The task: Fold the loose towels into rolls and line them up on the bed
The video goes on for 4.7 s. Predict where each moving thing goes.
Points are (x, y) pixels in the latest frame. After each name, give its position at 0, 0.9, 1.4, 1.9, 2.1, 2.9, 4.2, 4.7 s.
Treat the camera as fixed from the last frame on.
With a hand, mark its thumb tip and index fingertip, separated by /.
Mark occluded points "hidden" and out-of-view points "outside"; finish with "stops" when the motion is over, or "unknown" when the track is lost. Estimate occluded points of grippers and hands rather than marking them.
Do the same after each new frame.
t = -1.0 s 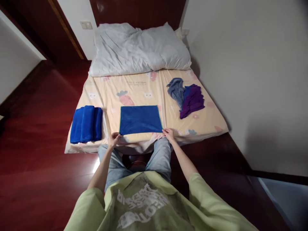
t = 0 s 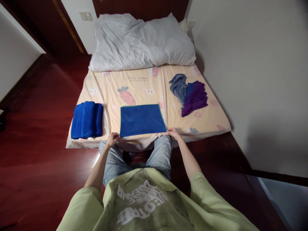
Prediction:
left hand: (120, 137)/(119, 137) (119, 126)/(118, 127) (125, 107)/(126, 107) (124, 107)/(124, 108) (124, 106)/(124, 107) (124, 105)/(125, 107) (138, 110)/(136, 105) (138, 124)/(137, 117)
right hand: (166, 131)/(167, 132) (165, 124)/(165, 123) (157, 108)/(156, 105) (157, 106)/(155, 107) (157, 106)/(155, 106) (160, 105)/(159, 106) (145, 110)/(146, 105) (151, 120)/(152, 114)

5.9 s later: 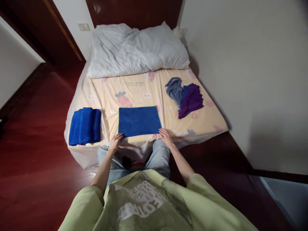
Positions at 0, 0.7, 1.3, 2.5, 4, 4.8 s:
left hand: (121, 139)/(125, 136) (120, 137)/(124, 135) (116, 144)/(121, 141) (117, 138)/(119, 137) (116, 132)/(117, 132) (118, 131)/(117, 131)
right hand: (161, 134)/(157, 132) (162, 133)/(157, 131) (163, 138)/(158, 136) (162, 133)/(161, 132) (161, 127)/(160, 127) (161, 128)/(161, 127)

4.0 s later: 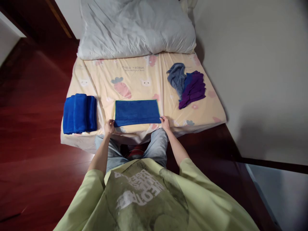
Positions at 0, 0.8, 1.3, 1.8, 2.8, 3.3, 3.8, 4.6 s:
blue towel with green trim: (137, 112) (137, 112) (138, 112) (137, 112) (136, 112) (137, 117) stops
left hand: (113, 121)/(114, 121) (115, 120)/(114, 120) (115, 120)/(115, 120) (115, 121)/(115, 119) (115, 126)/(120, 122) (115, 133)/(119, 127) (112, 132)/(117, 127) (112, 125)/(113, 124)
right hand: (160, 116)/(159, 117) (160, 118)/(159, 117) (160, 118)/(159, 117) (160, 118)/(160, 116) (159, 122)/(154, 119) (161, 126)/(155, 122) (161, 129)/(155, 126) (158, 122)/(158, 122)

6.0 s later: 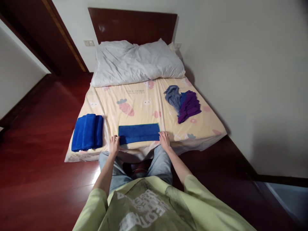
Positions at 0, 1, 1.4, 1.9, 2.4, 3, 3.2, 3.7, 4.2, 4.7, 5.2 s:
right hand: (160, 136)/(158, 133) (161, 139)/(157, 136) (160, 135)/(159, 133) (158, 133)/(159, 135) (158, 133)/(159, 135) (158, 138)/(154, 134) (158, 137)/(154, 133) (161, 140)/(155, 137) (159, 134)/(158, 133) (158, 129)/(159, 129) (158, 136)/(154, 134)

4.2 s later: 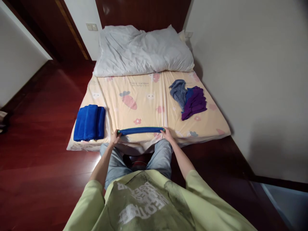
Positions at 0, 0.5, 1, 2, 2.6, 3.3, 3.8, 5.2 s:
blue towel with green trim: (141, 130) (141, 128) (142, 129) (129, 128) (108, 122) stops
left hand: (120, 133)/(120, 131) (120, 129)/(118, 126) (124, 133)/(127, 130) (120, 149)/(125, 146) (111, 145)/(115, 142) (111, 147)/(114, 141) (110, 160)/(115, 155) (114, 175)/(115, 173)
right hand: (161, 130)/(160, 128) (160, 125)/(161, 125) (159, 131)/(156, 129) (142, 111)/(139, 111) (112, 108)/(110, 109) (113, 114)/(108, 112) (116, 156)/(108, 151) unknown

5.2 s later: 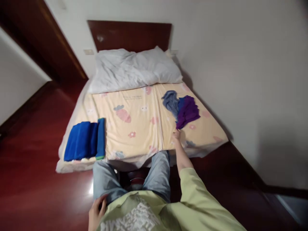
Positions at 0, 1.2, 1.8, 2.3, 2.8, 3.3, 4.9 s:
purple towel: hidden (150, 142) (145, 146) (147, 145) (147, 145) (145, 145) (145, 155)
left hand: (107, 199)/(109, 197) (123, 164)/(124, 162) (111, 171)/(110, 171) (102, 174)/(101, 175) (104, 175)/(104, 175) (121, 183)/(119, 177) unknown

